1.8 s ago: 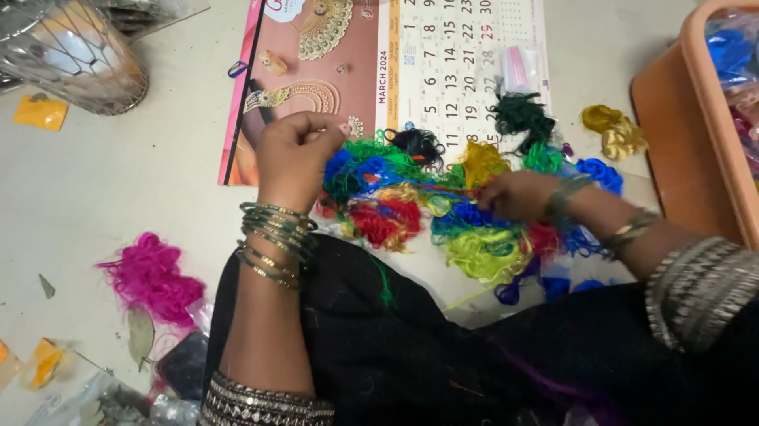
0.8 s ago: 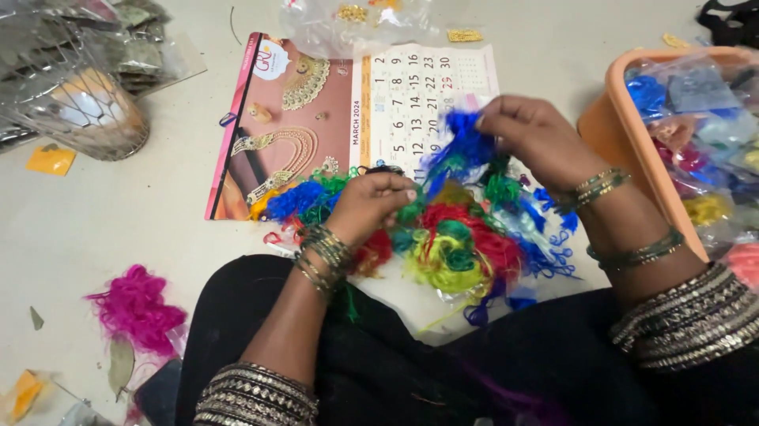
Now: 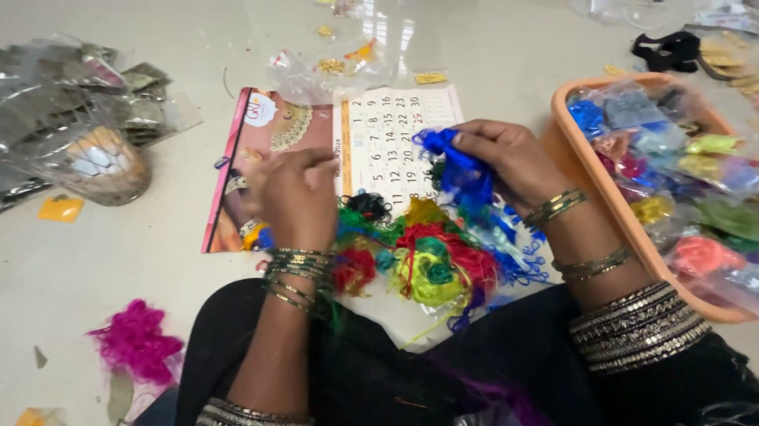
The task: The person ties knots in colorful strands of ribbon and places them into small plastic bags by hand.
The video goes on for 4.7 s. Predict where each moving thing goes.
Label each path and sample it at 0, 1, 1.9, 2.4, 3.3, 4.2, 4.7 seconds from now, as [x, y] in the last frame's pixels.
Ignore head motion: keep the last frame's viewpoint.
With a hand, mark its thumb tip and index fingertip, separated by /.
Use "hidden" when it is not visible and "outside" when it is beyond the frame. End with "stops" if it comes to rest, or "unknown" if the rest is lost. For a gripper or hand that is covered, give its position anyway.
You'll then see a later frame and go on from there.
royal blue thread bundle: [460, 168] [380, 232] [393, 228] [375, 233] [389, 233] [380, 217] [380, 228]
left hand: [339, 163]/[333, 159] [353, 186]/[364, 187] [371, 197]/[370, 188] [362, 196]/[357, 197] [381, 209]/[382, 223] [359, 188]/[372, 195] [375, 209]/[379, 194]
right hand: [460, 141]/[447, 141] [407, 195]/[399, 190] [402, 202]/[393, 198] [381, 212]/[376, 189] [404, 203]/[394, 196] [410, 207]/[404, 215] [396, 209]/[401, 204]

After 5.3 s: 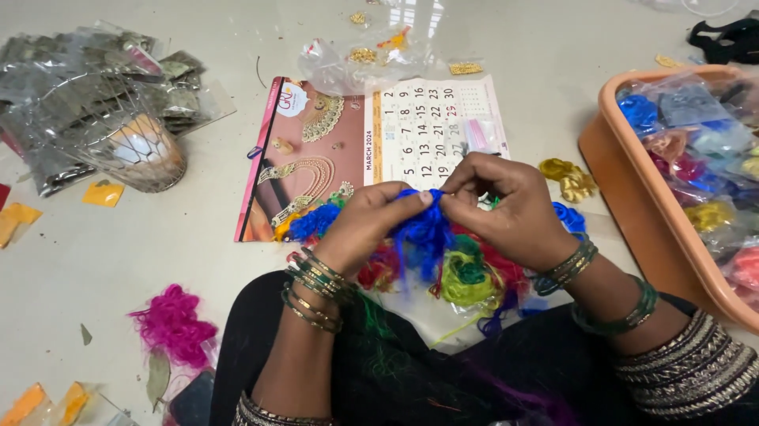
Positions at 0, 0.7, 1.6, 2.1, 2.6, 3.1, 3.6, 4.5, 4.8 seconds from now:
royal blue thread bundle: [422, 228] [407, 198] [387, 187] [382, 198] [412, 196] [394, 191] [393, 206] [400, 207] [416, 205]
left hand: [421, 197]/[428, 211] [384, 163]/[402, 171] [362, 155]/[382, 146] [345, 163]/[361, 152] [389, 165]/[410, 160] [362, 164]/[378, 145] [377, 167]/[394, 154] [357, 183]/[381, 178] [365, 196]/[376, 198]
right hand: [444, 204]/[451, 197] [479, 157]/[465, 154] [450, 194]/[435, 166] [456, 183]/[443, 188] [428, 194]/[412, 201] [478, 148]/[469, 156] [454, 232]/[437, 208] [433, 208]/[415, 193] [468, 181]/[447, 178]

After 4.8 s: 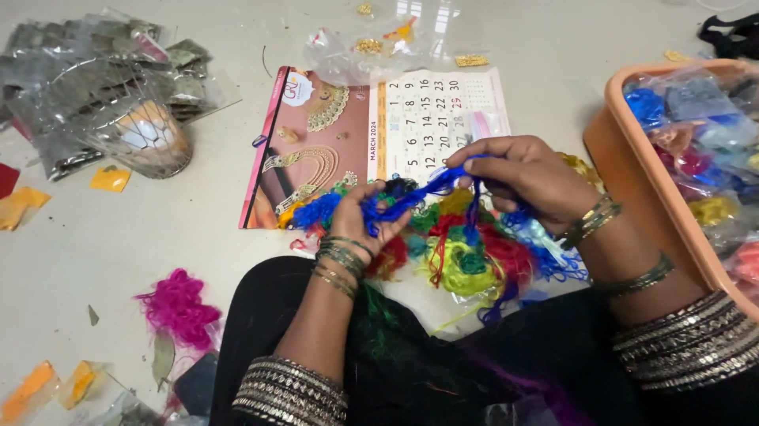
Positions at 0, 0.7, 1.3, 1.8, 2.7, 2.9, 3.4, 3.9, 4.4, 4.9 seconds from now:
royal blue thread bundle: [421, 193] [448, 202] [417, 176] [340, 221] [405, 278] [406, 270] [346, 283] [323, 341] [307, 355] [300, 365]
left hand: [371, 184]/[381, 186] [441, 210]/[448, 203] [352, 172]/[351, 187] [348, 203]/[333, 208] [395, 230]/[379, 234] [382, 237]/[370, 235] [293, 299]/[293, 294] [271, 364]/[274, 364] [265, 399]/[263, 389] [273, 394]/[261, 366]
right hand: [473, 168]/[452, 165] [480, 161]/[457, 160] [469, 196]/[454, 196] [490, 212]/[476, 197] [431, 305]/[405, 234] [395, 278]/[381, 264] [403, 267]/[396, 272] [376, 316]/[368, 302] [334, 352]/[314, 307] [312, 394]/[298, 301]

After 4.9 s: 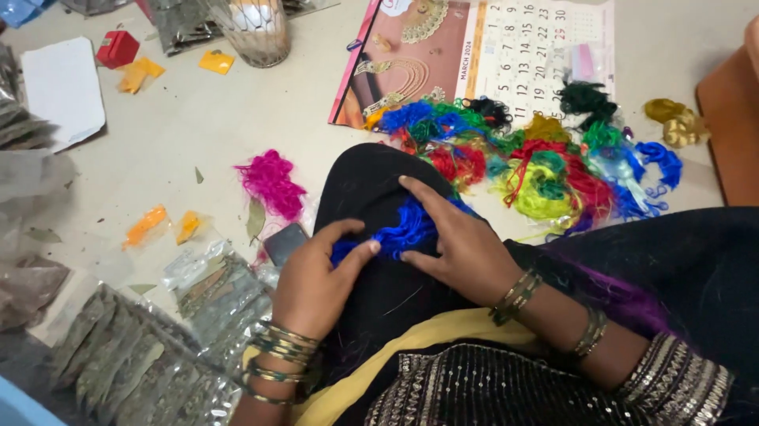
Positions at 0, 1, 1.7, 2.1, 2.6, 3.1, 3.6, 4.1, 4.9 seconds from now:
royal blue thread bundle: [401, 233] [504, 213] [617, 271] [569, 289] [622, 260] [599, 225] [614, 219] [599, 242] [604, 253]
left hand: [378, 248]/[364, 228] [483, 218]/[485, 210] [563, 307]/[568, 307] [573, 299]/[573, 297] [620, 267]/[626, 268] [607, 244]/[613, 247] [625, 235]/[634, 243] [628, 210]/[634, 220] [640, 218]/[648, 227]
right hand: [405, 263]/[405, 177] [542, 211]/[526, 211] [679, 266]/[663, 246] outside outside outside outside [747, 202]/[743, 175] [703, 215]/[708, 201]

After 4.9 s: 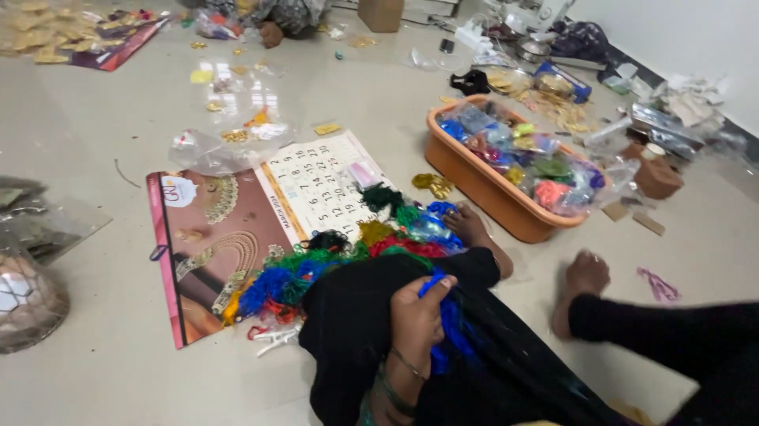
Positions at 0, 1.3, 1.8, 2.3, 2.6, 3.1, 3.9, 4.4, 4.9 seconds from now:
royal blue thread bundle: [446, 319] [423, 327] [402, 336] [386, 336] [401, 336] [343, 350] [304, 375] [321, 380] [335, 378]
left hand: [446, 281]/[454, 283] [432, 306]/[439, 305] [407, 313]/[411, 315] [401, 318]/[406, 326] [405, 329]/[418, 337] [297, 377]/[295, 370] [275, 405]/[285, 382] [267, 422]/[265, 396] outside/[264, 372]
right hand: [451, 223]/[447, 213] [566, 312]/[600, 281] [558, 325]/[591, 298] [478, 324]/[472, 302] [410, 368]/[382, 312] [409, 324]/[404, 330] [337, 362]/[337, 360] [373, 363]/[362, 351] [388, 354]/[370, 337]

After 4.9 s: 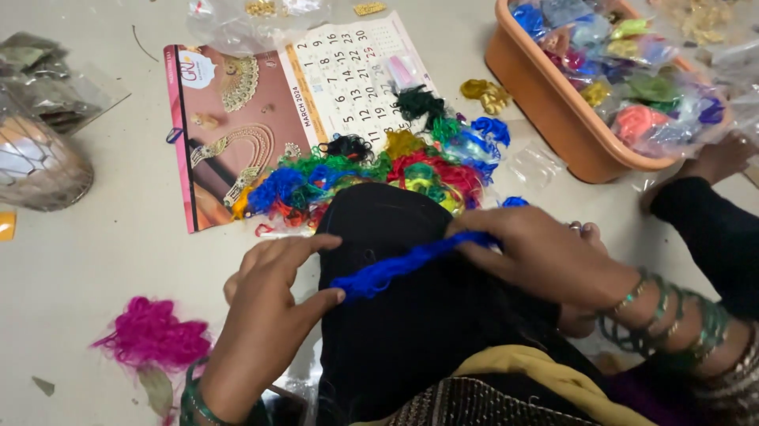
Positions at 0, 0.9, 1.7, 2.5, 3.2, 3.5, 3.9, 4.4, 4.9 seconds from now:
royal blue thread bundle: [403, 265] [445, 246] [444, 275] [437, 282] [411, 259] [399, 251] [391, 247] [418, 250] [416, 247]
left hand: [340, 298]/[334, 244] [404, 268]/[406, 266] [415, 272]/[408, 260] [415, 284]/[410, 269] [399, 273]/[398, 254] [391, 258]/[390, 245] [383, 255]/[381, 238] [384, 248]/[384, 239] [391, 255]/[387, 245]
right hand: [465, 254]/[445, 233] [520, 236]/[499, 229] [565, 232]/[570, 197] [465, 272]/[448, 238] [407, 283]/[379, 237] [393, 270]/[375, 231] [384, 264]/[369, 229] [439, 237]/[423, 197] [460, 272]/[452, 240]

